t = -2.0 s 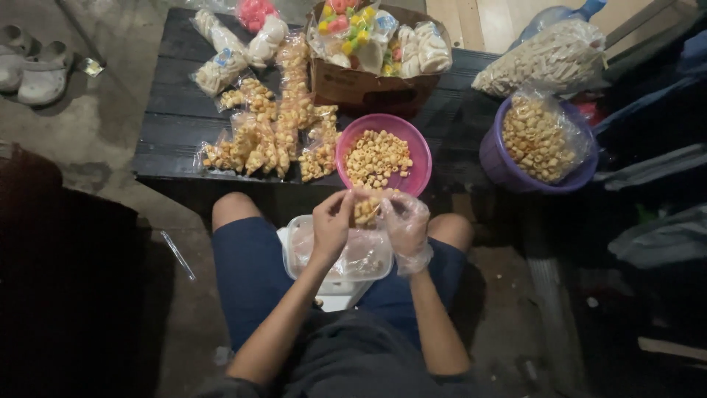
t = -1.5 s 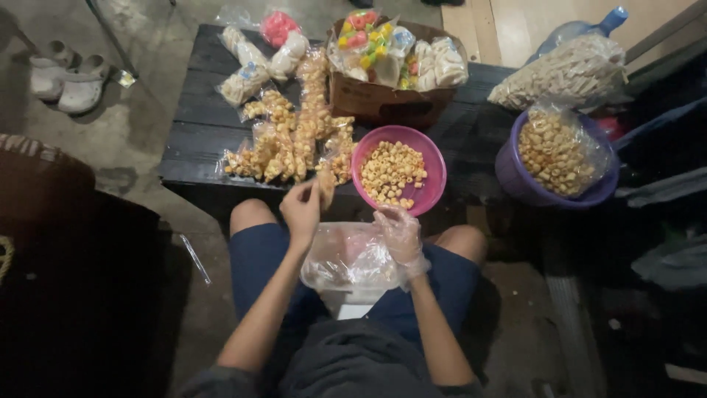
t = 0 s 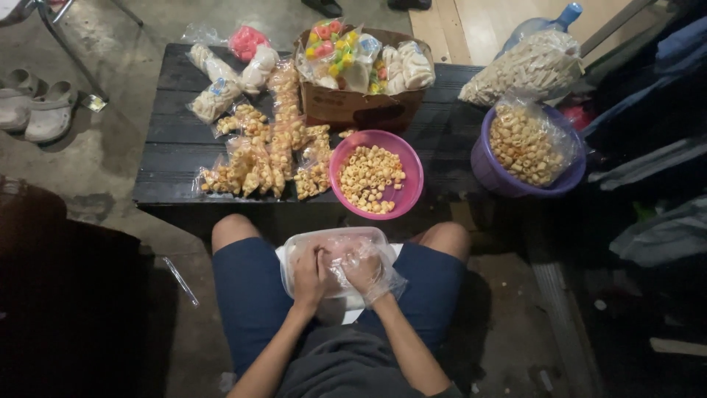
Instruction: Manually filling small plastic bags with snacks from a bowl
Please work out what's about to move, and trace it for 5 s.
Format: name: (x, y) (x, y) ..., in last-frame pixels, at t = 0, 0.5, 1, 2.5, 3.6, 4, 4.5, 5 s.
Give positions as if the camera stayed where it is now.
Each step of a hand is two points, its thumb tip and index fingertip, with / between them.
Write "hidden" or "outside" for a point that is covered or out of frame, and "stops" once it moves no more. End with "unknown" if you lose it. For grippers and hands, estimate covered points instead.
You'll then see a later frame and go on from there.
small clear plastic bag: (336, 261) (338, 256) (339, 260) (358, 259) (351, 259) (348, 247) (339, 265) (322, 248)
left hand: (324, 251)/(326, 250) (330, 254)/(328, 249) (338, 261)/(331, 250) (359, 258)/(365, 244) (344, 256)/(345, 256) (353, 256)/(348, 224) (346, 257)/(355, 259) (318, 235)/(328, 227)
right hand: (342, 253)/(347, 255) (347, 247)/(349, 247) (341, 263)/(341, 265) (363, 254)/(365, 252) (362, 254)/(360, 250) (360, 239)/(363, 243) (339, 266)/(338, 267) (362, 207)/(359, 202)

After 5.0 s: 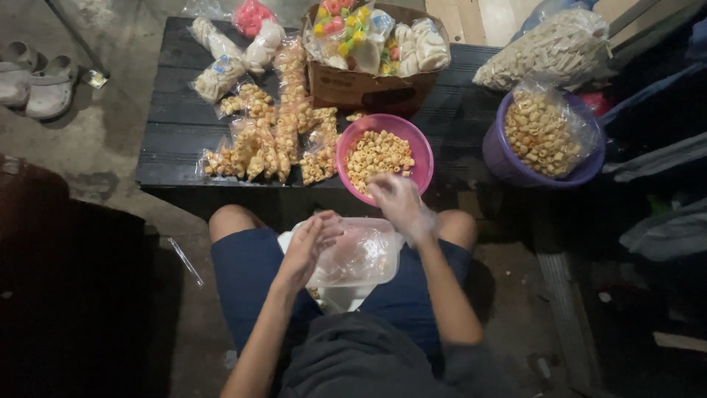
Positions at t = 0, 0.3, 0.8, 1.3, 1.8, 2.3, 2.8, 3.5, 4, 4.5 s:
small clear plastic bag: (326, 233) (326, 234) (343, 192) (367, 189) (371, 190) (346, 207) (350, 209) (356, 194) (370, 186) (367, 186)
left hand: (322, 221)/(333, 212) (323, 217)/(325, 206) (364, 199)/(346, 172) (387, 195)/(371, 162) (390, 197)/(376, 165) (322, 181)/(348, 177) (327, 184)/(354, 184) (370, 193)/(365, 178) (387, 197)/(373, 164) (388, 194)/(372, 161)
right hand: (368, 192)/(365, 187) (355, 185)/(351, 181) (377, 170)/(381, 165) (382, 182)/(381, 173) (387, 179)/(382, 171) (394, 179)/(394, 173) (394, 176)/(390, 176) (390, 172)/(391, 168) (384, 183)/(381, 168) (384, 181)/(380, 166)

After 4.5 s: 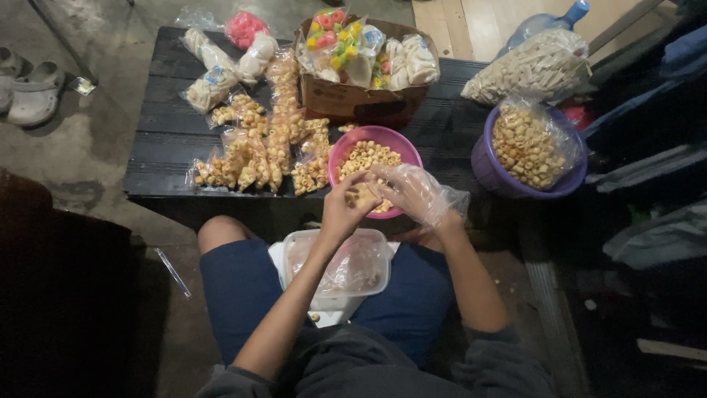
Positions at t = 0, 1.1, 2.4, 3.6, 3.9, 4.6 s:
small clear plastic bag: (361, 196) (366, 220) (361, 226) (362, 232) (360, 238) (339, 237)
left hand: (382, 204)/(366, 171) (367, 231)/(364, 222) (370, 229)/(365, 226) (374, 234)/(368, 224) (365, 242)/(366, 229) (328, 213)/(351, 208)
right hand: (378, 191)/(375, 176) (371, 242)/(380, 231) (375, 232)/(380, 226) (374, 226)/(378, 223) (367, 243)/(365, 236) (388, 179)/(391, 170)

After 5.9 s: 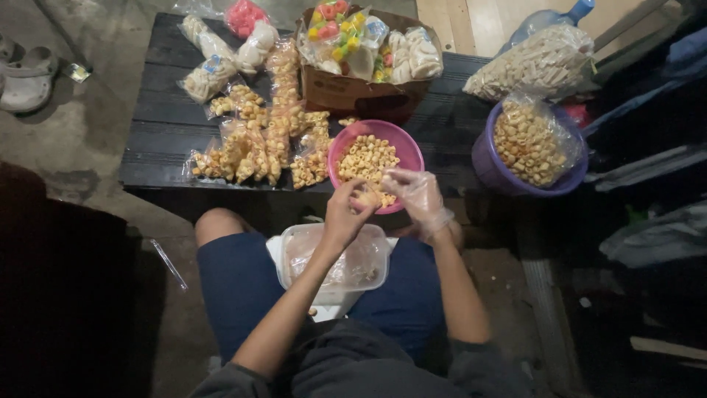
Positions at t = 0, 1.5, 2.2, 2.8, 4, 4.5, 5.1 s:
small clear plastic bag: (362, 200) (350, 237) (345, 235) (346, 230) (330, 236) (324, 234) (339, 225)
left hand: (381, 209)/(365, 183) (355, 249)/(347, 232) (347, 236)/(348, 231) (356, 231)/(357, 220) (315, 209)/(343, 209) (310, 208)/(336, 204) (346, 208)/(344, 195)
right hand: (377, 185)/(382, 174) (360, 240)/(363, 240) (352, 241)/(356, 231) (355, 237)/(356, 230) (374, 183)/(373, 179) (385, 183)/(384, 185) (376, 178)/(376, 176)

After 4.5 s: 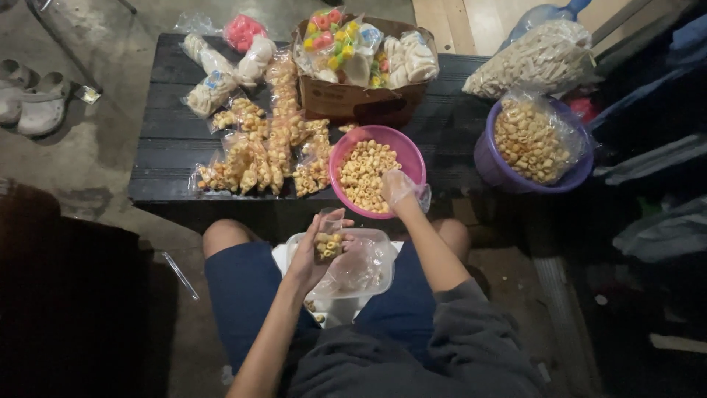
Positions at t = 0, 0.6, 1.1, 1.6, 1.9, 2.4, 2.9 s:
small clear plastic bag: (328, 240) (342, 231) (345, 213) (348, 213) (358, 211) (361, 212) (354, 226)
left hand: (313, 215)/(339, 209) (348, 214)/(347, 201) (359, 214)/(349, 191) (373, 218)/(355, 191) (376, 218)/(358, 190) (379, 224)/(362, 192) (376, 230)/(362, 198)
right hand: (389, 186)/(389, 188) (380, 182)/(380, 180) (374, 189)/(378, 188) (381, 182)/(383, 177) (371, 199)/(374, 185) (374, 211)/(365, 199) (360, 225)/(357, 217)

